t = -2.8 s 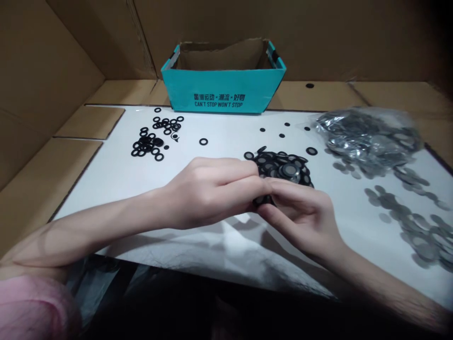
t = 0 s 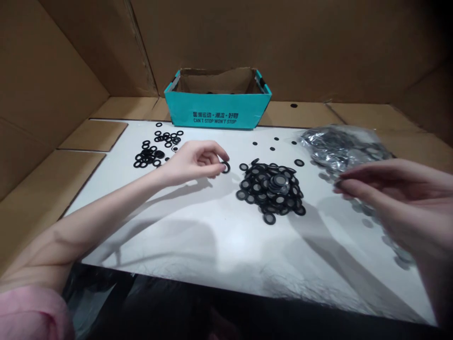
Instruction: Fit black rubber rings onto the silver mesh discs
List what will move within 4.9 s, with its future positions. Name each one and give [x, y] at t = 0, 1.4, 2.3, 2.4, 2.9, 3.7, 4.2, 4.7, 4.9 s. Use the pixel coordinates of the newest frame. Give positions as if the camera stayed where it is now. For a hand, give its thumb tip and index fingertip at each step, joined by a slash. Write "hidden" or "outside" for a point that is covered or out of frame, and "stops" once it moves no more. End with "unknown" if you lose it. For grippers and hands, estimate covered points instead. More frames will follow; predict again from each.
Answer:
black rubber ring: [225, 167] [249, 197] [251, 201] [249, 203] [252, 199] [244, 200] [251, 197] [248, 197] [248, 201]
silver mesh disc: [338, 183] [250, 196] [250, 201] [249, 202] [251, 198] [245, 200] [251, 196] [248, 198] [247, 201]
left hand: [225, 171]/[226, 164] [255, 200]/[248, 200] [257, 212]/[246, 207] [254, 216]/[243, 208] [253, 201]/[246, 202] [238, 202]/[239, 207] [254, 202]/[246, 202] [250, 202]/[246, 205] [247, 205]/[243, 208]
right hand: [334, 181]/[338, 176] [252, 198]/[256, 211] [252, 204]/[256, 215] [250, 203]/[253, 213] [255, 202]/[258, 212] [249, 204]/[248, 211] [255, 200]/[259, 211] [251, 202]/[254, 213] [252, 203]/[255, 215]

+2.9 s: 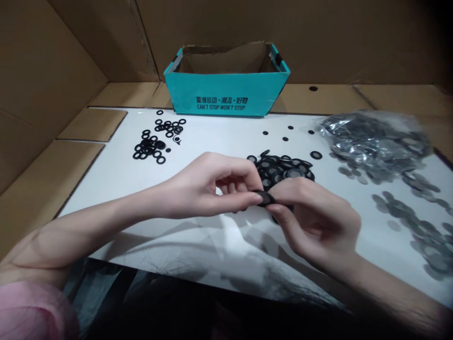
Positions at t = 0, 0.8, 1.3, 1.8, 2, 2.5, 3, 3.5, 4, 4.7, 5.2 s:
black rubber ring: [261, 197] [253, 198] [260, 194] [257, 194] [256, 198] [259, 188] [249, 198] [256, 199] [255, 196] [264, 197] [260, 195]
silver mesh disc: [262, 197] [255, 200] [261, 194] [258, 196] [257, 200] [259, 190] [251, 200] [257, 201] [256, 198] [264, 197] [260, 195]
left hand: [265, 201]/[256, 202] [246, 201]/[246, 207] [265, 203]/[255, 202] [260, 202]/[255, 205] [257, 206]/[251, 208] [265, 196]/[257, 197] [246, 207]/[245, 209] [257, 209]/[250, 209] [257, 204]/[253, 206] [273, 213]/[262, 199] [269, 214]/[265, 198]
right hand: [265, 202]/[269, 214] [258, 203]/[257, 212] [265, 198]/[271, 213] [261, 201]/[263, 214] [262, 203]/[265, 216] [265, 194]/[266, 209] [256, 201]/[256, 215] [263, 201]/[261, 213] [262, 198]/[260, 209] [266, 190]/[268, 215] [267, 191]/[257, 204]

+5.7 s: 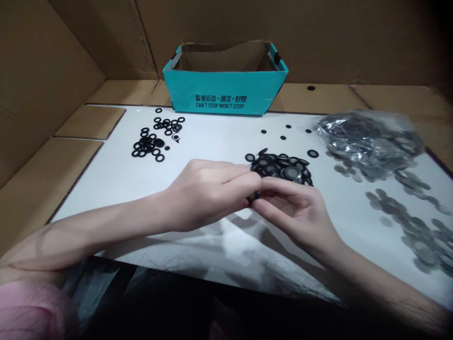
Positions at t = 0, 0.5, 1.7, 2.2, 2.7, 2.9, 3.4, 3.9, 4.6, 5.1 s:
black rubber ring: [253, 196] [316, 183] hidden hidden hidden hidden hidden hidden hidden hidden
silver mesh disc: [253, 196] [316, 183] hidden hidden hidden hidden hidden hidden hidden hidden
black rubber ring: hidden hidden [161, 142] [164, 126] [207, 150] [228, 176] [251, 186] [258, 194] [256, 189] [249, 194]
silver mesh disc: hidden hidden hidden hidden [361, 180] [274, 185] [253, 188] [260, 194] [256, 190] [250, 195]
left hand: [252, 195]/[250, 197] [218, 147]/[216, 126] [160, 143]/[159, 138] [165, 133]/[162, 129] [209, 155]/[207, 156] [228, 185]/[222, 181] [257, 203]/[246, 198] [265, 204]/[249, 205] [262, 193]/[253, 196] [255, 205]/[245, 202]
right hand: [247, 201]/[247, 192] [318, 189]/[320, 175] [379, 214]/[394, 208] unknown

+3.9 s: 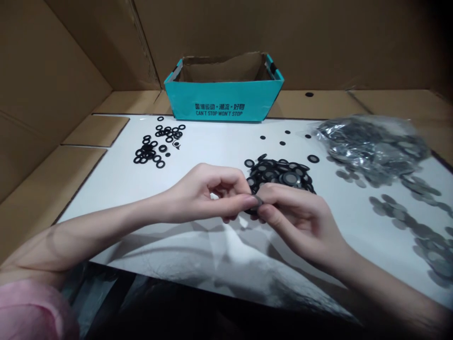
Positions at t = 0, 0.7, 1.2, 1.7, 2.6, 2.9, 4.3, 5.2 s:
black rubber ring: [254, 200] [252, 196] [245, 200] [243, 203] [247, 198] [248, 201] [257, 200] hidden
silver mesh disc: [256, 200] [253, 196] [247, 201] [244, 205] [248, 199] [250, 202] [257, 200] hidden
left hand: [261, 210]/[245, 211] [258, 200]/[249, 202] [251, 211]/[241, 208] [249, 214]/[239, 212] [251, 208]/[245, 210] [256, 218]/[243, 210] [267, 221]/[258, 205] [204, 142]/[202, 105]
right hand: [255, 204]/[259, 222] [253, 200]/[254, 215] [253, 201]/[254, 217] [253, 203]/[254, 218] [253, 200]/[254, 214] [256, 199]/[258, 217] [256, 194]/[260, 220] [308, 179]/[305, 159]

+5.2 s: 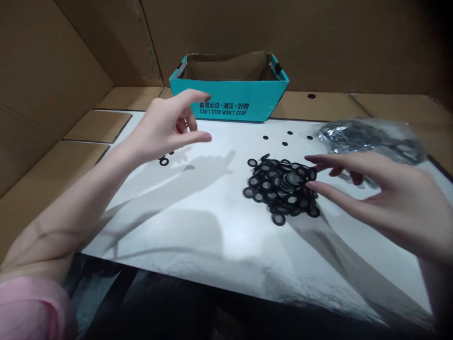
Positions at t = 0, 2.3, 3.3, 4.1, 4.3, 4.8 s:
black rubber ring: hidden [226, 158] [254, 197] [260, 203] [261, 207] [260, 209]
silver mesh disc: hidden [323, 194] [255, 197] [259, 203] [261, 207] [260, 208]
left hand: [211, 140]/[209, 104] [222, 165]/[218, 164] [253, 205]/[251, 198] [273, 209]/[255, 206] [278, 220]/[257, 213] [272, 225]/[256, 215]
right hand: [313, 179]/[310, 160] [332, 184]/[338, 172] [256, 195]/[259, 206] [258, 208]/[260, 229] [262, 213]/[265, 233] [259, 215]/[263, 233]

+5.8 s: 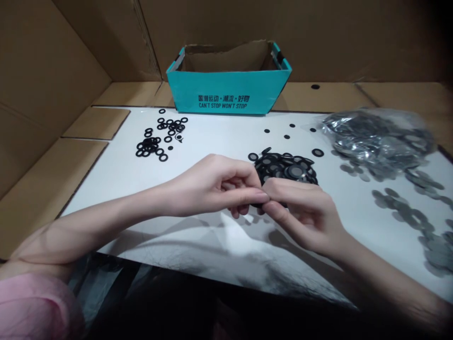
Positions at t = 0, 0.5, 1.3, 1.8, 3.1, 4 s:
black rubber ring: [260, 199] [260, 200] [261, 202] [254, 201] [253, 200] [260, 189]
silver mesh disc: [260, 199] [261, 201] [262, 202] [255, 203] [255, 203] [260, 190]
left hand: [270, 203]/[260, 204] [273, 214]/[255, 209] [263, 213]/[252, 209] [258, 207]/[252, 210] [258, 213]/[250, 211] [269, 195]/[261, 195]
right hand: [261, 202]/[271, 224] [265, 204]/[273, 226] [258, 210]/[276, 230] [259, 206]/[266, 222] [257, 206]/[262, 222] [263, 196]/[265, 207]

